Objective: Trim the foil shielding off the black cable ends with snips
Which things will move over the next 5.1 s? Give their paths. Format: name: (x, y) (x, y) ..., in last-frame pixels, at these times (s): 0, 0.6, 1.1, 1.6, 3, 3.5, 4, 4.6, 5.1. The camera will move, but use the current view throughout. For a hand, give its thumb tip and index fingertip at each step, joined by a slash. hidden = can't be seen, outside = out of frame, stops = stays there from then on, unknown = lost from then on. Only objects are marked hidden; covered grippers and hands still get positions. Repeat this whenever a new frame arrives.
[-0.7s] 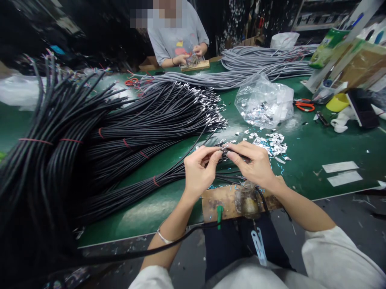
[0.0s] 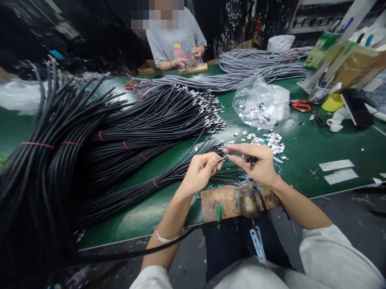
small black snips: (251, 161) (250, 157) (245, 159) (242, 151) (244, 153) (240, 157) (243, 156) stops
black shielded cable: (220, 159) (224, 159) (223, 156) (220, 150) (223, 154) (219, 155) (216, 154) stops
left hand: (222, 155)/(217, 172) (230, 157)/(225, 165) (225, 155)/(223, 162) (223, 152)/(224, 145) (226, 156)/(224, 157) (217, 155)/(219, 159) (212, 156)/(215, 159) (212, 156)/(216, 159) (213, 156)/(218, 156)
right hand: (231, 159)/(224, 147) (232, 154)/(227, 150) (233, 159)/(226, 157) (230, 148)/(231, 150) (230, 152)/(228, 152) (222, 157)/(227, 159) (227, 153)/(218, 152) (225, 153)/(217, 155) (227, 152)/(220, 151)

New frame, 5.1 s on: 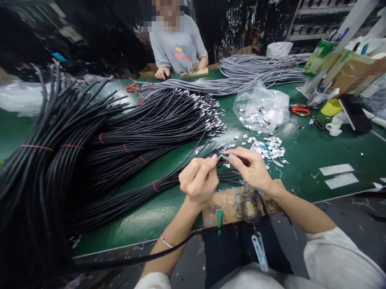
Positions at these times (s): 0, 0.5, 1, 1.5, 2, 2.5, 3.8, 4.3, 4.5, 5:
small black snips: (245, 161) (245, 162) (245, 149) (242, 146) (247, 151) (246, 165) (247, 160) (246, 163) stops
black shielded cable: (218, 157) (217, 159) (225, 160) (226, 158) (223, 156) (223, 157) (219, 157) stops
left hand: (215, 160)/(219, 160) (214, 155)/(216, 171) (222, 159)/(225, 165) (224, 157)/(226, 162) (220, 155)/(224, 161) (221, 156)/(222, 160) (218, 159)/(214, 162) stops
right hand: (229, 156)/(221, 155) (231, 157)/(224, 155) (226, 158)/(232, 159) (228, 151)/(232, 154) (231, 151)/(229, 152) (233, 159)/(227, 157) (232, 156)/(224, 150) (229, 159)/(220, 158) stops

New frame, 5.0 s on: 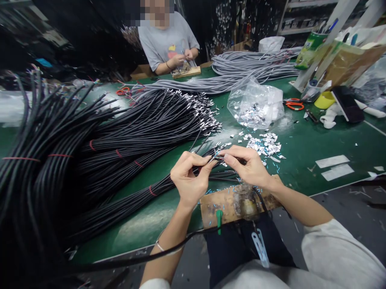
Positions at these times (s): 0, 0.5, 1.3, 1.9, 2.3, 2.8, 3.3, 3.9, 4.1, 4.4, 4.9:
small black snips: (241, 161) (240, 161) (242, 154) (242, 161) (243, 160) (245, 155) (239, 164) (238, 154) (238, 147) (236, 155) (242, 148)
black shielded cable: (213, 157) (212, 159) (215, 156) (214, 157) (216, 157) (220, 159) (219, 159) (220, 159) stops
left hand: (214, 160)/(211, 162) (212, 160)/(213, 164) (213, 154)/(215, 160) (214, 160)/(212, 164) (211, 158)/(213, 162) (218, 161)/(217, 165) (218, 160)/(218, 166) (221, 158)/(219, 162) (220, 157)/(220, 161) (221, 158)/(221, 169) (221, 159)/(221, 163)
right hand: (224, 158)/(214, 157) (223, 156)/(215, 156) (226, 153)/(224, 148) (224, 157)/(217, 158) (226, 155)/(222, 155) (225, 157)/(227, 154) (229, 159)/(224, 156) (225, 156)/(229, 159) (225, 156)/(227, 158) (238, 153)/(231, 152) (222, 157)/(228, 156)

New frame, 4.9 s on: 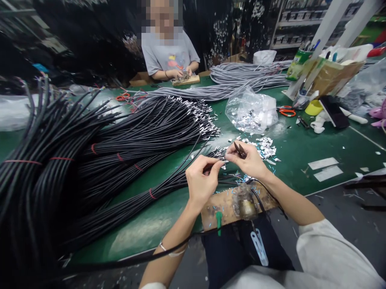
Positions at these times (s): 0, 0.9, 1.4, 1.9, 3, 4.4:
small black snips: (240, 150) (243, 156) (240, 148) (243, 162) (242, 162) (242, 151)
left hand: (221, 161)/(220, 164) (218, 160)/(219, 164) (218, 161)/(220, 166) (216, 159)/(218, 169) (214, 158)/(216, 173) (217, 159)/(217, 173)

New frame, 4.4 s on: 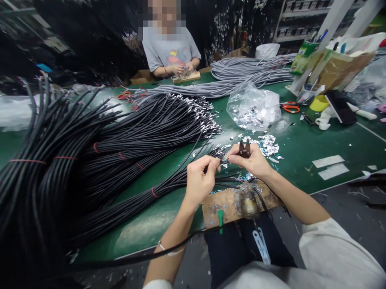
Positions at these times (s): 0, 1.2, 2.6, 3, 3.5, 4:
small black snips: (244, 149) (242, 155) (241, 160) (243, 157) (252, 141) (253, 139)
black shielded cable: (220, 161) (220, 157) (219, 155) (220, 155) (212, 153) hidden
left hand: (218, 158)/(219, 172) (218, 155)/(216, 170) (219, 155)/(221, 165) (222, 156)/(223, 164) (213, 152)/(213, 154) (220, 150)/(219, 141)
right hand: (226, 159)/(225, 160) (229, 163)/(223, 161) (232, 156)/(224, 151) (231, 156)/(223, 150) (242, 140)/(234, 134) (245, 137)/(234, 129)

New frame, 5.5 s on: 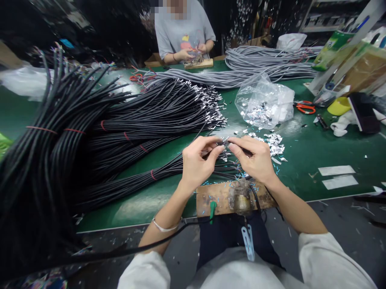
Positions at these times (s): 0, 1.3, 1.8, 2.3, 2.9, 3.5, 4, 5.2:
small black snips: (246, 152) (250, 149) (250, 156) (243, 164) (246, 149) (248, 143) (241, 160) (243, 155)
black shielded cable: (221, 142) (219, 148) (222, 152) (221, 148) (225, 147) (224, 150) (221, 150) (218, 146)
left hand: (222, 146)/(221, 145) (221, 147)/(214, 161) (227, 150)/(217, 166) (226, 152)/(223, 158) (229, 150)/(226, 152) (229, 156)/(220, 156) (220, 151)/(221, 153) (216, 150)/(217, 150)
right hand: (230, 146)/(225, 141) (233, 147)/(228, 141) (231, 150)/(228, 139) (233, 157)/(222, 148) (233, 147)/(228, 145) (229, 147)/(227, 149) (227, 154)/(228, 162) (229, 149)/(220, 145)

